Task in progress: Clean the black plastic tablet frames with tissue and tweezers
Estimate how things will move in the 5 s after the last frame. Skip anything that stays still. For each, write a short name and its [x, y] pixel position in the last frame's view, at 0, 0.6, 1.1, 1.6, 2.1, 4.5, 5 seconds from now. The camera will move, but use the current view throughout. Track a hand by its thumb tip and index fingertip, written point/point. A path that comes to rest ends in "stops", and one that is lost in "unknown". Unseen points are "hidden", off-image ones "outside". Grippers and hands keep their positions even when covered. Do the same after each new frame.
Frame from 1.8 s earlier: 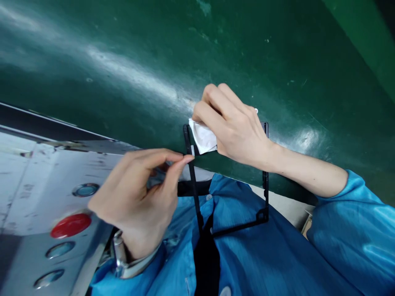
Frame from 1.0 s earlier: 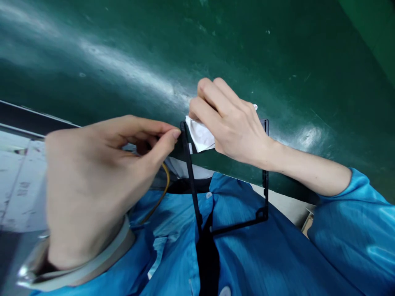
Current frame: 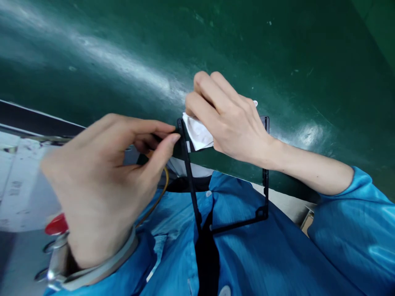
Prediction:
black plastic tablet frame: [227, 173] [227, 173] [228, 173] [229, 177] [231, 183] [231, 176] [231, 176]
white tissue: [197, 132] [197, 132] [198, 131] [194, 132] [171, 127] hidden hidden
left hand: [171, 135]/[172, 130] [181, 137]/[168, 141] [163, 149]/[149, 150] [169, 157]/[165, 143] [123, 124]/[154, 146] unknown
right hand: [196, 93]/[189, 116] [199, 94]/[188, 116] [198, 94]/[190, 116] [195, 103]/[192, 117] [195, 107]/[180, 97] unknown

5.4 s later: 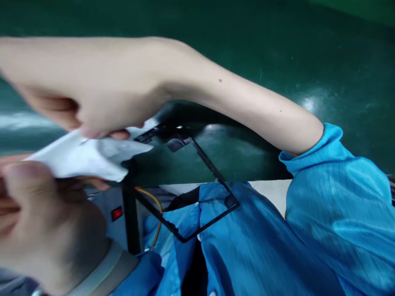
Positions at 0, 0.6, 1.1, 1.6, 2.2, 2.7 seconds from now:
black plastic tablet frame: [182, 181] [182, 181] [182, 181] [182, 181] [182, 181] [142, 94]
white tissue: hidden [116, 177] [130, 215] [112, 272] [86, 238] outside

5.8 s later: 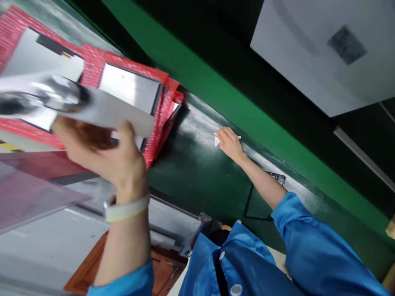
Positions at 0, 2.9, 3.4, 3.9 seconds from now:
white solvent bottle with metal pump cap: [102, 107] hidden hidden [99, 83]
right hand: [216, 134]/[217, 138] [213, 132]/[208, 129] [213, 132]/[210, 133] [217, 136]/[218, 141]

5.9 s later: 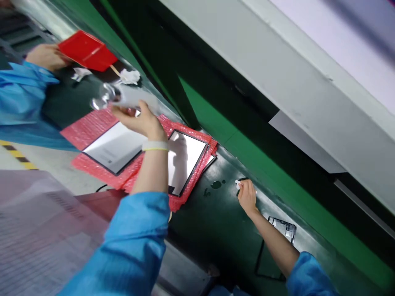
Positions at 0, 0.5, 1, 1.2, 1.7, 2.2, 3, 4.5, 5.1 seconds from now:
white tissue: [238, 185] [240, 188] [238, 184] [242, 175] [237, 176] [179, 152] [186, 156] [216, 193] [213, 204]
white solvent bottle with metal pump cap: [128, 99] [134, 102] [145, 108] [145, 108] [145, 108] [145, 108] hidden hidden hidden
right hand: [236, 185]/[239, 182] [237, 189]/[241, 187] [239, 181]/[241, 181] [245, 174]/[244, 174] [237, 172]/[235, 174] [236, 173]/[236, 176] [236, 173]/[235, 176] [227, 195]/[222, 192] [223, 199]/[214, 191]

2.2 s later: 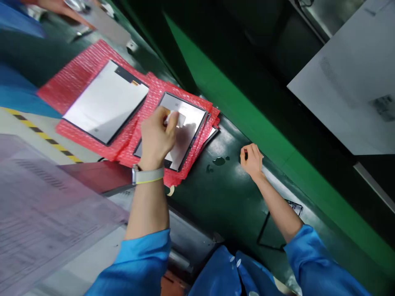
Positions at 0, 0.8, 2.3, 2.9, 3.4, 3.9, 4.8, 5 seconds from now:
white tissue: [175, 120] [184, 127] [219, 169] [216, 181] [220, 187] [227, 175] [220, 176] [231, 193]
left hand: [176, 114]/[174, 124] [190, 124]/[185, 127] [217, 171]/[217, 174] [211, 179]/[208, 190] [216, 184]/[219, 181] [227, 185]/[227, 190] [213, 185]/[211, 178] [225, 195]/[226, 189]
right hand: [243, 150]/[242, 153] [242, 151]/[241, 154] [231, 173]/[226, 169] [227, 177]/[217, 168] [222, 181]/[217, 181] [224, 170]/[223, 169] [223, 175]/[226, 172] [229, 192]/[231, 185]

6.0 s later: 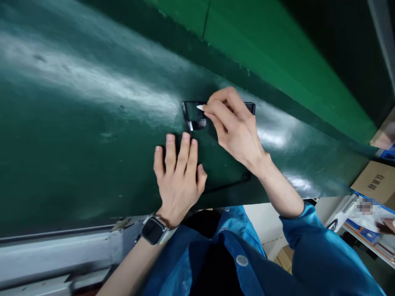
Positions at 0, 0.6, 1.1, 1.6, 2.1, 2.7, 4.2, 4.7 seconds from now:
white tissue: [201, 108] [185, 103] [185, 105] [181, 101] [183, 111] [181, 107] [178, 105] [175, 102]
right hand: [210, 108]/[200, 119] [191, 97]/[190, 118] [193, 101]/[190, 119] [192, 98]/[191, 121] [189, 103]/[187, 123] [191, 103]/[187, 122] [187, 97]/[180, 118] [187, 91]/[180, 114]

